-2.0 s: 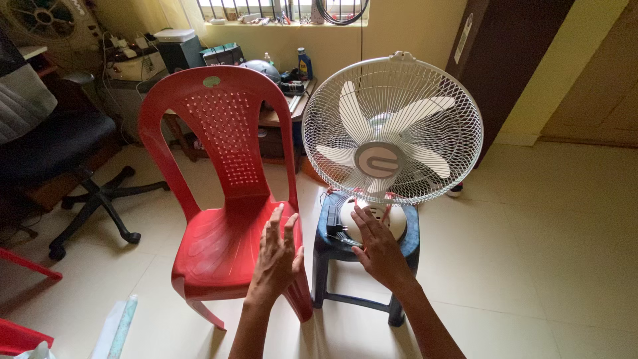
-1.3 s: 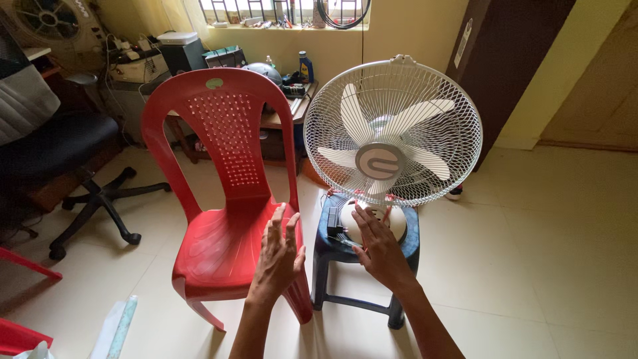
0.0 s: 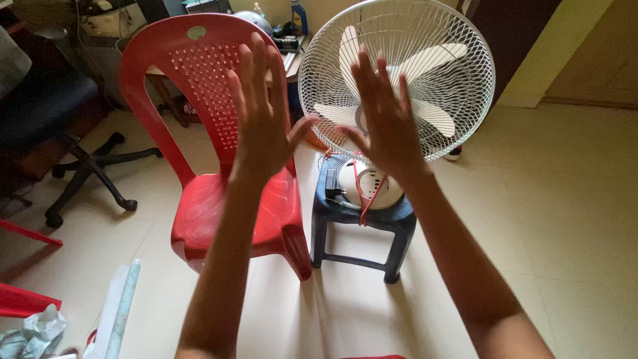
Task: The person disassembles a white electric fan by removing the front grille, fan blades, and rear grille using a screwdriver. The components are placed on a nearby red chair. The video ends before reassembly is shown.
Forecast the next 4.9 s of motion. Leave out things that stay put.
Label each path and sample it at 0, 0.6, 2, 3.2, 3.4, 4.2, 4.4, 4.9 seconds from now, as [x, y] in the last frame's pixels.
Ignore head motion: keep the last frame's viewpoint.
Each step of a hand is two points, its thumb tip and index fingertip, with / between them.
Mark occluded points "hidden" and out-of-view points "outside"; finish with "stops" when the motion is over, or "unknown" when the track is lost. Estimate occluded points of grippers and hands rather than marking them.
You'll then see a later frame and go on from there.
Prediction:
clear blue-handled screwdriver: [347, 203] hidden [323, 216] [451, 3] outside outside stops
white front fan grille: [391, 102] [391, 102] [391, 102] [391, 102] [391, 102] [377, 106] stops
left hand: [324, 115]/[271, 55] [325, 213]/[303, 174] [289, 209]/[278, 171] [398, 71]/outside [397, 71]/outside [403, 87]/outside stops
right hand: [334, 127]/[357, 68] [338, 207]/[336, 195] [328, 213]/[334, 205] [453, 9]/[454, 12] outside [449, 7]/outside [448, 10]/[455, 2] [462, 1]/outside

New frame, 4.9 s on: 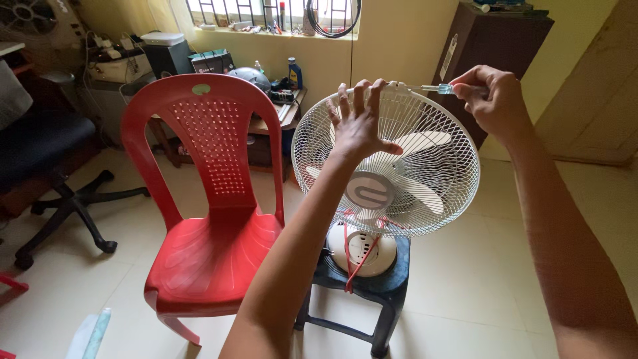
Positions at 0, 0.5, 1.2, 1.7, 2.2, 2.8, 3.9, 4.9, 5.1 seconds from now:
clear blue-handled screwdriver: [444, 89] [445, 93] [446, 93] [446, 89] [446, 93] [447, 94] hidden [342, 289] [349, 286]
red plastic chair: [225, 205] [225, 205] [225, 205] [225, 205] [225, 205] [225, 205] [225, 205] [215, 219] [223, 219]
left hand: [401, 159]/[380, 80] [402, 158]/[381, 78] [401, 158]/[380, 78] [401, 157]/[380, 78] [406, 158]/[381, 78] [406, 160]/[377, 80] [288, 215]/[245, 212] [205, 324]/[219, 334] [200, 309]/[204, 317]
right hand: [457, 90]/[455, 88] [460, 89]/[463, 107] [462, 82]/[456, 96] [452, 90]/[459, 89] [459, 90]/[460, 97] [457, 97]/[458, 94] [368, 255]/[371, 259] [329, 276]/[344, 274] [333, 274]/[347, 271]

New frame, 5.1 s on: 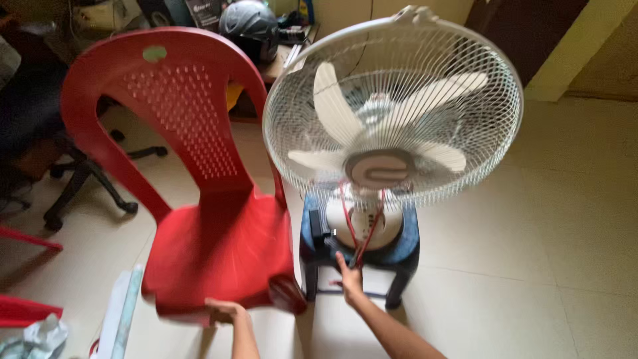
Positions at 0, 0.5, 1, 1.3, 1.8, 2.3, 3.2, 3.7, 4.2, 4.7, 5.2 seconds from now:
clear blue-handled screwdriver: [356, 262] [354, 268] [408, 177] [501, 23] [486, 18] [483, 19] [501, 25] [501, 16] [488, 22] [476, 29] [488, 15]
white front fan grille: [385, 146] [385, 146] [380, 155] [376, 152] stops
dark blue plastic stool: [359, 258] [360, 265] [366, 277] stops
left hand: [197, 289]/[205, 293] [289, 190]/[243, 172] [404, 124]/[354, 33] [421, 120]/outside [425, 123]/[384, 17] [420, 121]/[384, 19] [425, 116]/[365, 8] [422, 118]/[363, 16] [425, 117]/[377, 14] [425, 121]/[376, 17] [428, 120]/[381, 18]
right hand: [337, 251]/[354, 245] [336, 261]/[354, 250] [435, 174]/[438, 159] [528, 13]/[508, 17] [508, 10]/[499, 5] [513, 17]/[508, 28] [528, 28]/[521, 28] [522, 24]/[519, 17] [501, 25]/[497, 13] [508, 18]/[493, 41] [508, 13]/[507, 12]

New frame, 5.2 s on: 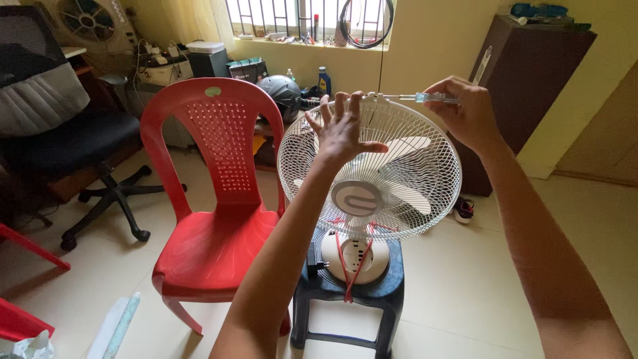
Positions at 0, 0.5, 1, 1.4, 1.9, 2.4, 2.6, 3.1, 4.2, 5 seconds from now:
right hand: [432, 98]/[433, 97] [430, 97]/[435, 95] [434, 97]/[433, 101] [439, 89]/[433, 109] [444, 94]/[435, 112] [440, 93]/[435, 104] [436, 101]/[435, 100] [443, 93]/[439, 101] [441, 101]/[437, 101] [437, 104]/[435, 104]

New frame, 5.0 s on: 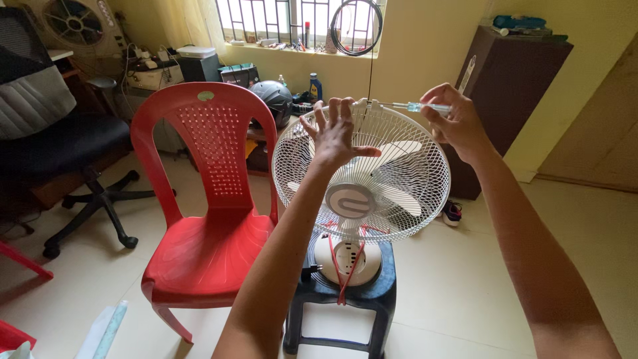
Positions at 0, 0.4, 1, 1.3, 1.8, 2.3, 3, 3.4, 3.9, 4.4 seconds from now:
clear blue-handled screwdriver: [415, 107] [415, 106] [412, 110] [412, 113] [413, 107] [414, 105] [414, 107] [362, 206] [321, 284] [327, 280]
right hand: [428, 108]/[426, 109] [432, 104]/[427, 107] [424, 104]/[419, 110] [424, 103]/[422, 112] [423, 102]/[422, 107] [423, 102]/[421, 100] [426, 104]/[421, 104] [387, 226]/[388, 221] [325, 291]/[329, 289] [365, 249]/[355, 253]

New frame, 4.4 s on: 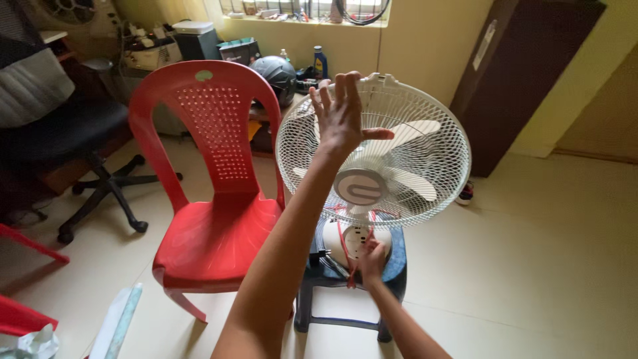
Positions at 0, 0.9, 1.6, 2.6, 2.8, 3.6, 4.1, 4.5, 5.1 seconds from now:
white front fan grille: [364, 175] [367, 175] [366, 176] [328, 249] [260, 282] [225, 282] [218, 244] [223, 235] [234, 232]
left hand: [394, 141]/[355, 74] [397, 110]/[353, 83] [394, 110]/[364, 80] [248, 190]/[245, 199] [162, 259]/[165, 257] [157, 310]/[143, 300] [176, 276]/[155, 278] [196, 253]/[174, 254] [297, 156]/[277, 125]
right hand: [376, 236]/[365, 239] [383, 221]/[361, 202] [379, 223]/[359, 205] [379, 234]/[342, 234] [358, 250]/[327, 247] [281, 269]/[286, 266] [265, 256]/[263, 247] [309, 265]/[299, 260] [417, 193]/[464, 184]

